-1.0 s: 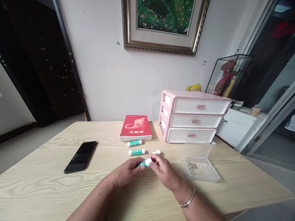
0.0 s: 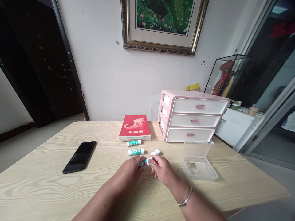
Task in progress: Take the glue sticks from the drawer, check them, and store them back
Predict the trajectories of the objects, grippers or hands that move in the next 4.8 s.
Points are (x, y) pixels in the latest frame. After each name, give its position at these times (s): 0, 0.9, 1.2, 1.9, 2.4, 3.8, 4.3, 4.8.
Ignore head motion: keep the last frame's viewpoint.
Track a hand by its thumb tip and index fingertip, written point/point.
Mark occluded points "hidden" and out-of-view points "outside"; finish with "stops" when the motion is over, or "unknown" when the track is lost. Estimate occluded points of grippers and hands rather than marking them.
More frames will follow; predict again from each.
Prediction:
green and white glue stick: (144, 163) (144, 165) (139, 163) (145, 164) (182, 155) (192, 164) stops
green and white glue stick: (136, 152) (136, 152) (136, 152) (136, 152) (136, 152) (140, 152) (140, 155) (142, 157)
white glue stick cap: (149, 161) (149, 163) (143, 158) (147, 160) (195, 157) (199, 165) stops
left hand: (147, 166)/(148, 165) (147, 168)/(148, 163) (141, 155)/(140, 166) (145, 156)/(145, 166) (143, 159)/(145, 152) (137, 157)/(140, 147) (140, 157)/(140, 153) (144, 159)/(146, 155)
right hand: (148, 159)/(147, 163) (150, 157)/(149, 163) (153, 157)/(149, 154) (145, 168)/(143, 158) (187, 155)/(186, 153) (161, 156)/(153, 150) (158, 152)/(156, 144) (153, 153)/(151, 146)

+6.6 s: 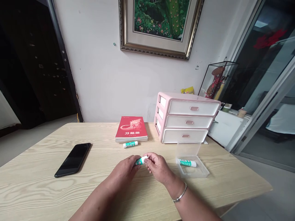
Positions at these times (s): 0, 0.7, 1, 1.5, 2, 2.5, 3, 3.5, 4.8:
green and white glue stick: (140, 161) (142, 163) (133, 164) (131, 166) (145, 165) (189, 165) (190, 170) hidden (191, 171)
green and white glue stick: (130, 144) (130, 144) (130, 144) (130, 144) (130, 144) (130, 144) (130, 144) (130, 144) (133, 155)
white glue stick cap: (145, 159) (146, 161) (147, 161) (149, 160) (151, 159) (196, 158) hidden hidden (199, 172)
white glue stick cap: (150, 157) (150, 157) (150, 157) (150, 157) (150, 157) (150, 157) (150, 157) (150, 157) (147, 149)
left hand: (140, 165)/(143, 162) (143, 165)/(143, 165) (137, 153)/(133, 167) (134, 154)/(131, 171) (140, 159)/(146, 164) (140, 159)/(143, 162) (140, 159)/(141, 165) (132, 157)/(133, 157) (135, 153)/(138, 152)
right hand: (144, 159)/(143, 157) (144, 158)/(143, 158) (142, 163)/(141, 156) (141, 166)/(138, 161) (147, 162)/(149, 160) (190, 158)/(194, 152) (188, 163)/(191, 165) (171, 158)/(169, 157) (148, 150)/(146, 143)

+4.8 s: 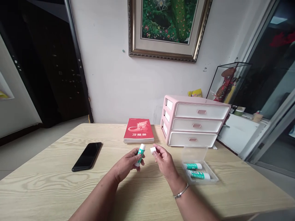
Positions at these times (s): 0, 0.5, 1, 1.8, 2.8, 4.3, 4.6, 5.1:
green and white glue stick: (140, 155) (142, 156) (143, 160) (143, 161) hidden (131, 170) (140, 169) (164, 179)
white glue stick cap: (153, 150) (151, 152) (148, 156) (147, 157) hidden (135, 163) (145, 165) (157, 176)
clear plastic box with lid: (200, 172) (200, 172) (200, 172) (200, 172) (200, 172) (163, 186) (163, 185) (169, 192)
left hand: (142, 153)/(145, 153) (144, 158)/(145, 160) (145, 161)/(144, 165) (145, 162)/(144, 167) (144, 152)/(139, 164) (132, 163)/(136, 172) (142, 174)/(144, 176) (169, 183)/(166, 175)
right hand: (154, 151)/(153, 145) (153, 154)/(151, 147) (150, 158)/(147, 151) (148, 158)/(146, 153) (154, 153)/(148, 156) (171, 186)/(167, 188) (171, 188)/(168, 185) (169, 186)/(164, 173)

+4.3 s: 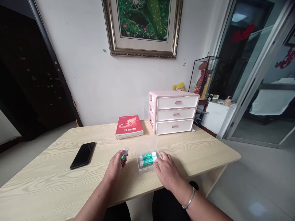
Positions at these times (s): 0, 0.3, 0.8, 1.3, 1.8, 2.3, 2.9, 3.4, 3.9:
green and white glue stick: (124, 157) (130, 154) (149, 157) (159, 148) (158, 154) (164, 149) (152, 159) (150, 162) (149, 166)
white glue stick cap: (126, 150) (133, 149) (143, 154) (155, 142) (157, 144) (161, 142) (147, 161) (144, 163) (143, 167)
left hand: (124, 150)/(128, 157) (132, 156)/(134, 158) (152, 157)/(151, 154) (131, 158)/(132, 161) (134, 163)/(134, 166) (132, 167)/(133, 172) (131, 168)/(131, 173) (131, 170)/(132, 174) (131, 171)/(132, 175)
right hand: (156, 162)/(155, 164) (157, 163)/(154, 162) (154, 161)/(149, 153) (160, 151)/(158, 148) (160, 154)/(156, 156) (165, 151)/(162, 149) (159, 161)/(152, 155) (156, 163)/(150, 159) (155, 163)/(148, 160)

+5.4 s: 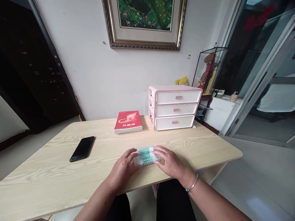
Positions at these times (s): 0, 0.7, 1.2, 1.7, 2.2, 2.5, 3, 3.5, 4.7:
green and white glue stick: (146, 156) (146, 156) (146, 156) (146, 156) (146, 156) (146, 156) (146, 154) (147, 149) hidden
clear plastic box with lid: (147, 157) (146, 155) (146, 155) (145, 154) (146, 153) (147, 155) (148, 154) (148, 151) (177, 125)
white drawer with pink handle: (175, 122) (175, 122) (175, 122) (175, 122) (175, 122) (175, 122) (175, 122) (174, 122) (186, 133)
left hand: (137, 165)/(140, 156) (139, 165)/(143, 159) (141, 166)/(144, 159) (140, 165)/(142, 158) (139, 163)/(142, 157) (141, 164)/(141, 154) (141, 164)/(145, 146) (144, 157)/(145, 142) (174, 130)/(172, 123)
right hand: (157, 161)/(152, 153) (158, 160)/(150, 156) (158, 160)/(151, 155) (157, 160)/(151, 155) (157, 160)/(151, 154) (160, 155)/(157, 149) (174, 125)/(173, 128) (173, 118)/(172, 123) (184, 132)/(182, 135)

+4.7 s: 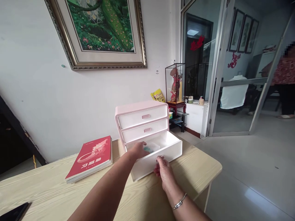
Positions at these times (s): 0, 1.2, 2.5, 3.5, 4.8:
white drawer with pink handle: (159, 160) (148, 146) stops
left hand: (148, 155)/(146, 145) (76, 212)/(80, 210) (73, 207)/(78, 205) (35, 179)/(44, 153) outside
right hand: (158, 157)/(157, 162) (146, 141)/(146, 146) (98, 185)/(97, 188) (66, 165)/(75, 146) (66, 159)/(75, 130)

